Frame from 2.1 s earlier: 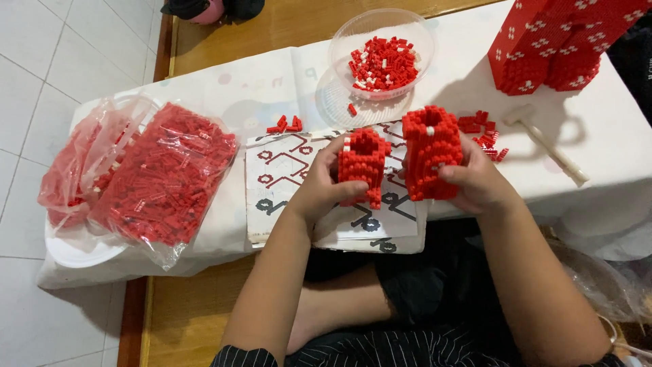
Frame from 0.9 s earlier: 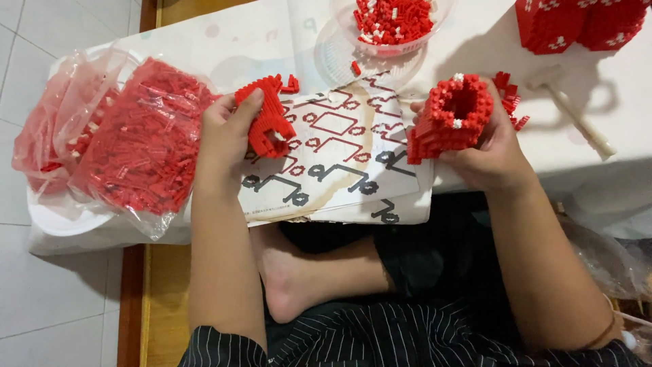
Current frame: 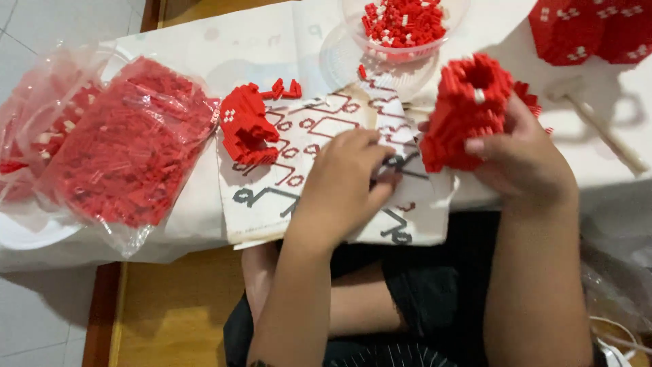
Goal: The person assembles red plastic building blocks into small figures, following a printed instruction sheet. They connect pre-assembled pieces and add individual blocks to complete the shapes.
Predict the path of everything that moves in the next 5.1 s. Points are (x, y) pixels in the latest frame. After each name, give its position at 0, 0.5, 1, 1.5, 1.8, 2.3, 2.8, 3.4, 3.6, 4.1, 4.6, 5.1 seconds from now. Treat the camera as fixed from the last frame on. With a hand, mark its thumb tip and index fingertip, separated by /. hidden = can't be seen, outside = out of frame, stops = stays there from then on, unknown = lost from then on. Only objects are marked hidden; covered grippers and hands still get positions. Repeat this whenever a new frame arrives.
larger hollow red block assembly: (466, 112) (456, 190) (474, 234) (471, 245) (416, 202) (416, 200) (435, 225) (435, 246) (423, 233) (443, 245) (455, 250) (449, 237)
left hand: (392, 178)/(391, 159) (469, 222)/(439, 141) (458, 264)/(473, 202) (445, 273)/(482, 218) (415, 229)/(434, 165) (422, 229)/(431, 171) (441, 257)/(454, 203) (442, 263)/(468, 221) (439, 264)/(453, 203) (465, 282)/(474, 221) (457, 256)/(478, 236) (450, 261)/(471, 216)
right hand: (466, 146)/(454, 87) (463, 251)/(460, 164) (459, 154)/(444, 136) (423, 192)/(417, 172) (422, 189)/(419, 165) (419, 190)/(409, 152) (412, 181)/(408, 151) (435, 156)/(420, 148) (480, 137)/(475, 132) (519, 148)/(533, 125) (539, 160)/(562, 135) (526, 145)/(547, 116)

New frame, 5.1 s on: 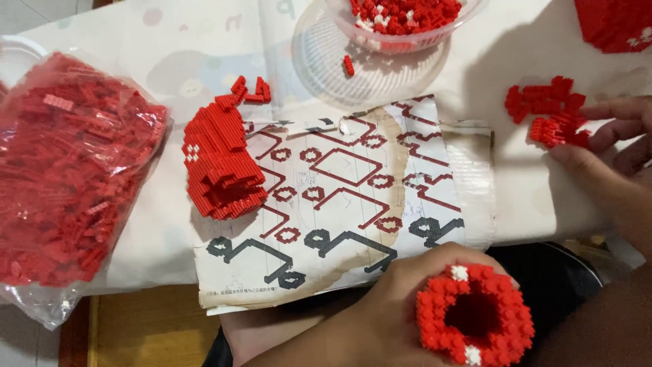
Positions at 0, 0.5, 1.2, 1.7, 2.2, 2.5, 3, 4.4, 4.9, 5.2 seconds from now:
larger hollow red block assembly: (474, 315) (429, 300) (422, 285) (456, 292) (458, 293) (460, 312) (461, 286) (448, 281) (445, 276) (446, 272)
small white block: hidden hidden hidden hidden hidden hidden (480, 198) (469, 277) (467, 300) (460, 297)
left hand: outside/(501, 275) (395, 360)/(478, 246) (384, 319)/(456, 211) (443, 320)/(478, 230) (448, 316)/(485, 248) (444, 358)/(486, 247) (453, 295)/(488, 246) (415, 272)/(467, 244) (439, 315)/(454, 275) (478, 335)/(475, 264)
right hand: (558, 150)/(587, 111) (526, 86)/(537, 68) (384, 15)/(386, 27) (390, 17)/(394, 19) outside (463, 155)/(456, 145) (484, 203)/(483, 185) (477, 296)/(472, 269) (470, 317)/(466, 303) (479, 309)/(463, 303)

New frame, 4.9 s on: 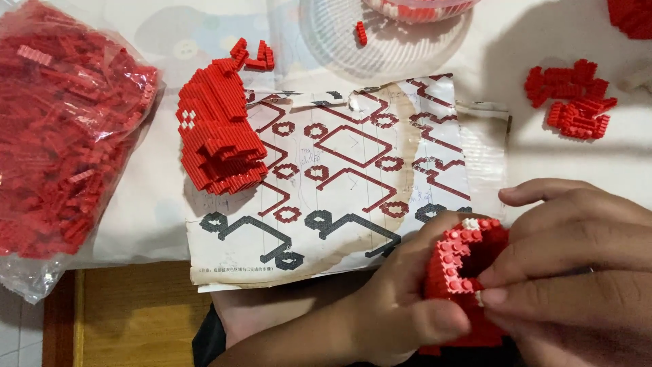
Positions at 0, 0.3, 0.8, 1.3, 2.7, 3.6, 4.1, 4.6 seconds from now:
larger hollow red block assembly: (465, 273) (461, 267) (456, 268) (458, 269) (460, 269) (472, 278) (476, 282) (470, 272)
small white block: (481, 298) (477, 295) (466, 271) (467, 278) (452, 234) (469, 279) (479, 286) (465, 230)
left hand: (463, 318)/(469, 270) (496, 337)/(491, 260) (485, 312)/(485, 249) (476, 307)/(471, 253) (416, 241)/(482, 209) (428, 253)/(502, 220) (435, 262)/(497, 239) (401, 225)/(480, 200)
right hand: (483, 315)/(481, 301) (497, 309)/(479, 301) (490, 291)/(465, 270) (484, 293)/(470, 278) (605, 187)/(520, 212) outside/(550, 214) (499, 321)/(481, 265) (516, 249)/(480, 228)

